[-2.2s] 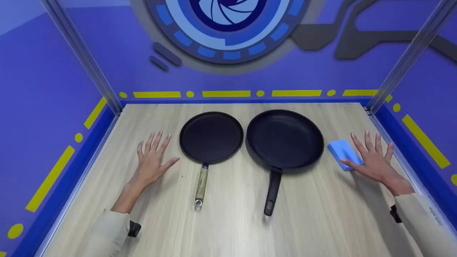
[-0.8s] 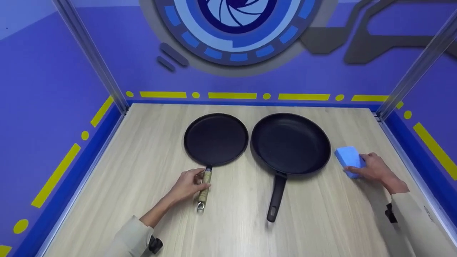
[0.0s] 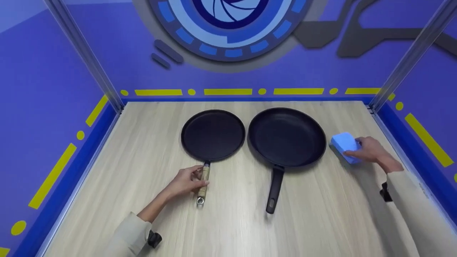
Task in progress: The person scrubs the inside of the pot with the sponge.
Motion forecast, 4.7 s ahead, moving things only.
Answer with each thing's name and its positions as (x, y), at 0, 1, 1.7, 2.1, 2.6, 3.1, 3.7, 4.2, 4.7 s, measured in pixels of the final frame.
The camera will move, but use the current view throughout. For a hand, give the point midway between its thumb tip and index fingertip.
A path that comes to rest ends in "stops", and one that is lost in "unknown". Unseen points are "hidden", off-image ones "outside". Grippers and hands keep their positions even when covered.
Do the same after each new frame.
blue sponge: (347, 147) (260, 126) (228, 146) (219, 149) (210, 149) (205, 148) (195, 135) (213, 119) (216, 139)
right hand: (354, 148) (265, 127) (232, 149) (225, 151) (214, 154) (211, 154) (200, 143) (215, 126) (221, 145)

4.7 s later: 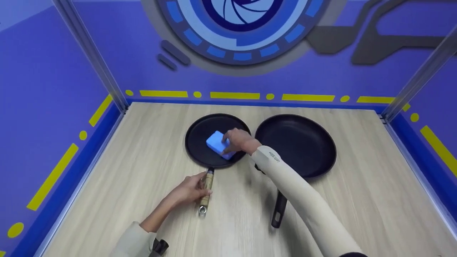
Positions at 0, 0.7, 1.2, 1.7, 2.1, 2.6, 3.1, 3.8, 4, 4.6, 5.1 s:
blue sponge: (221, 144) (220, 149) (219, 148) (226, 148) (224, 148) (224, 148) (224, 148) (230, 140) (231, 137) (232, 138) (227, 145)
right hand: (226, 151) (228, 159) (229, 159) (232, 157) (231, 158) (231, 159) (232, 160) (237, 147) (239, 143) (238, 143) (233, 153)

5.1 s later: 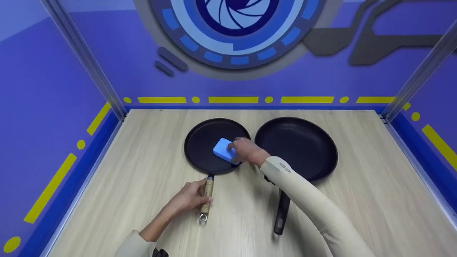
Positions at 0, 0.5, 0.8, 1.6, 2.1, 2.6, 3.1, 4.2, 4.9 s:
blue sponge: (226, 151) (226, 150) (228, 150) (231, 138) (230, 145) (222, 154) (215, 160) (210, 157) (203, 133)
right hand: (233, 159) (232, 159) (234, 157) (238, 142) (237, 151) (229, 159) (222, 164) (216, 163) (208, 139)

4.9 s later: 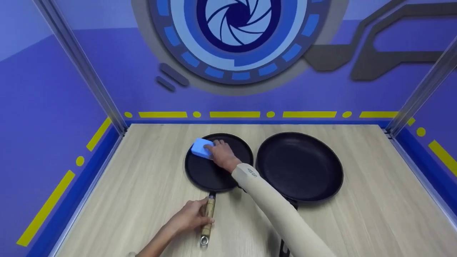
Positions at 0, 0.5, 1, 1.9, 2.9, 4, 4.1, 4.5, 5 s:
blue sponge: (204, 148) (214, 156) (215, 177) (209, 166) (206, 153) (208, 171) (205, 168) (198, 155) (220, 144)
right hand: (209, 154) (220, 163) (224, 182) (215, 172) (213, 160) (214, 177) (210, 174) (203, 162) (223, 151)

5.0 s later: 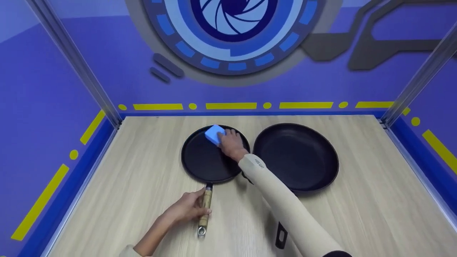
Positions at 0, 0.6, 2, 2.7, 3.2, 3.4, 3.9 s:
blue sponge: (216, 136) (216, 162) (227, 141) (225, 161) (210, 169) (206, 168) (196, 153)
right hand: (220, 143) (223, 167) (234, 149) (230, 168) (216, 175) (213, 175) (201, 160)

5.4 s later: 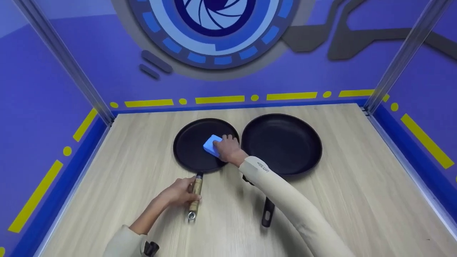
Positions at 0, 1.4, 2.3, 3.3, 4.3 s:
blue sponge: (214, 146) (208, 129) (214, 151) (221, 138) (215, 152)
right hand: (221, 153) (215, 135) (220, 157) (228, 141) (222, 157)

